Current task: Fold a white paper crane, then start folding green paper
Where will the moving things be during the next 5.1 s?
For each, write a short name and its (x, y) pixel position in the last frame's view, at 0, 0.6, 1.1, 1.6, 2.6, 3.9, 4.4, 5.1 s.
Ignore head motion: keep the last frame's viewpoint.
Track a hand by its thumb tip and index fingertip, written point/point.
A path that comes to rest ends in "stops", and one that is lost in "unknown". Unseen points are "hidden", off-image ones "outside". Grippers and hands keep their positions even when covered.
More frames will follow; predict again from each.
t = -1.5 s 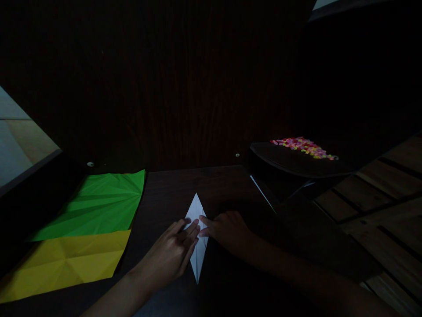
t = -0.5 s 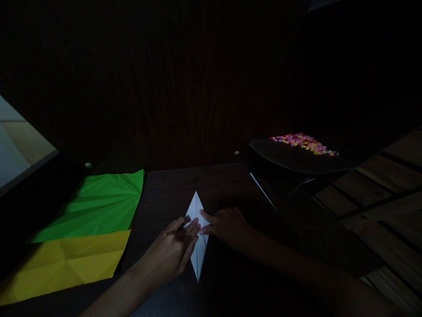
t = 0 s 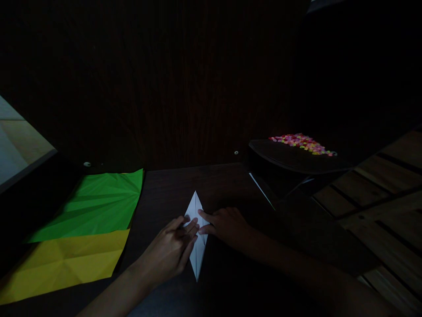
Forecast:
right hand: (200, 233)/(198, 214) (198, 234)/(199, 211) (199, 233)/(200, 213) (199, 232)/(201, 213) (202, 212)/(202, 205) (201, 214)/(201, 216) (201, 213)/(199, 216) (200, 218)/(201, 216)

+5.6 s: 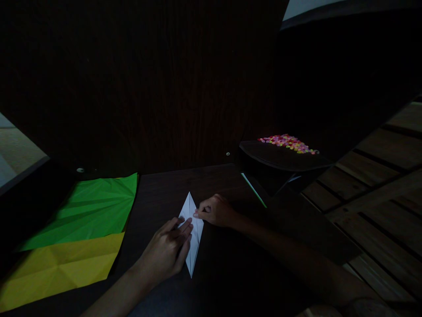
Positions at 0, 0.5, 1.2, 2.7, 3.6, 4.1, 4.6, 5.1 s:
white folded origami paper: (192, 232) (192, 231) (191, 231) (190, 232) (188, 233) (185, 238) stops
left hand: (188, 239)/(198, 228) (188, 239)/(198, 228) (188, 240)/(197, 230) (183, 239)/(198, 223) (182, 242)/(191, 220) (189, 250)/(191, 260) (187, 250)/(191, 257) (187, 253)/(190, 255)
right hand: (195, 215)/(199, 218) (195, 223)/(197, 215) (195, 238)/(195, 215) (197, 242)/(195, 213) (197, 237)/(188, 217) (193, 243)/(187, 234) (194, 260)/(192, 243) (195, 260)/(193, 243)

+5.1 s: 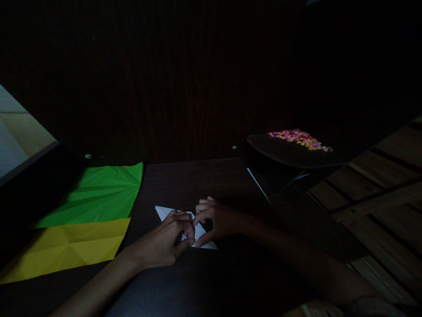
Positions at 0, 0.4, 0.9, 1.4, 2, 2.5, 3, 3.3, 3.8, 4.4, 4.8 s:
white folded origami paper: (188, 228) (188, 228) (188, 228) (188, 228) (189, 229) (190, 230) (190, 229) (189, 228) (188, 217) (186, 208) (186, 208)
left hand: (190, 241)/(193, 244) (190, 241)/(192, 244) (191, 243)/(192, 242) (195, 244)/(192, 245) (196, 242)/(189, 239) (193, 244)/(190, 235) (193, 238)/(193, 243) (192, 239)/(194, 241) (191, 222)/(196, 214) (189, 211)/(193, 203) (190, 210)/(194, 203)
right hand: (197, 249)/(195, 232) (200, 249)/(195, 232) (200, 249)/(197, 231) (199, 249)/(197, 231) (202, 250)/(198, 230) (202, 249)/(196, 231) (202, 250)/(196, 231) (202, 250)/(196, 231) (204, 223)/(199, 217) (203, 205)/(197, 201) (197, 212)/(195, 202)

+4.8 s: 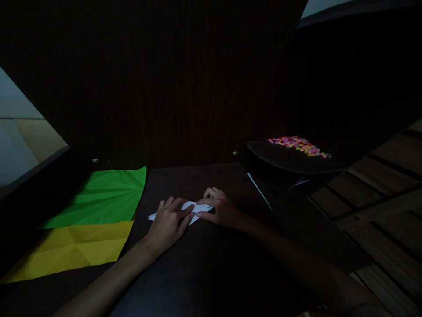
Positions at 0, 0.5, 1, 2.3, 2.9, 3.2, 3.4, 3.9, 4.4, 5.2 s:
white folded origami paper: (188, 211) (190, 217) (196, 225) stops
left hand: (191, 214)/(195, 207) (190, 220)/(194, 213) (193, 227)/(197, 221) (190, 225)/(195, 215) (189, 230)/(203, 213) (188, 236)/(202, 217) (188, 243)/(201, 218) (183, 244)/(201, 217) (187, 236)/(199, 216) (187, 231)/(193, 216)
right hand: (198, 216)/(196, 206) (202, 206)/(198, 200) (204, 208)/(202, 207) (199, 232)/(196, 204) (202, 244)/(196, 203) (204, 248)/(196, 202) (207, 252)/(196, 202) (203, 227)/(196, 203) (202, 237)/(196, 203) (199, 230)/(196, 226)

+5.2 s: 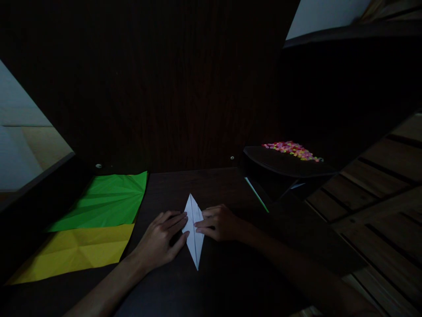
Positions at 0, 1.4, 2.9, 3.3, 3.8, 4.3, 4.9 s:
white folded origami paper: (194, 229) (193, 226) (195, 217) (194, 214) (189, 208) (181, 200) (186, 204)
left hand: (186, 234)/(192, 219) (191, 228)/(192, 219) (196, 220)/(190, 223) (196, 221)/(195, 220) (191, 214)/(188, 216) (182, 207)/(178, 208) (190, 211)/(191, 218)
right hand: (198, 233)/(195, 229) (197, 219)/(198, 207) (202, 218)/(200, 217) (199, 226)/(192, 224) (198, 231)/(190, 214) (197, 212)/(210, 186) (196, 209)/(199, 222)

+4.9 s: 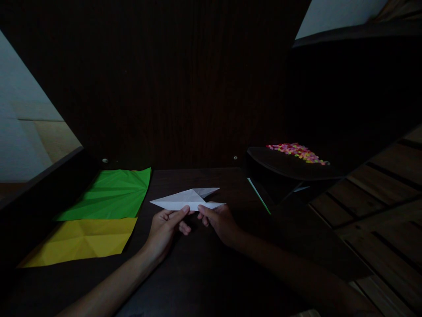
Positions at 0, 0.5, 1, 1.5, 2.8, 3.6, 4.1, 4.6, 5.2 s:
white folded origami paper: (188, 201) (188, 202) (190, 204) (183, 203) (179, 207) (173, 198) (188, 224) (196, 217) (194, 218)
left hand: (191, 208)/(192, 215) (192, 209)/(195, 214) (193, 210)/(196, 215) (190, 209)/(188, 209) (195, 213)/(193, 218) (178, 208)/(176, 212) (186, 217)/(193, 226) (198, 221)/(201, 219) (195, 216)/(195, 224)
right hand: (198, 206)/(200, 219) (199, 205)/(202, 216) (198, 208)/(201, 217) (202, 201)/(201, 215) (198, 209)/(198, 223) (204, 214)/(198, 221) (194, 221)/(191, 213) (195, 213)/(196, 214) (197, 214)/(197, 218)

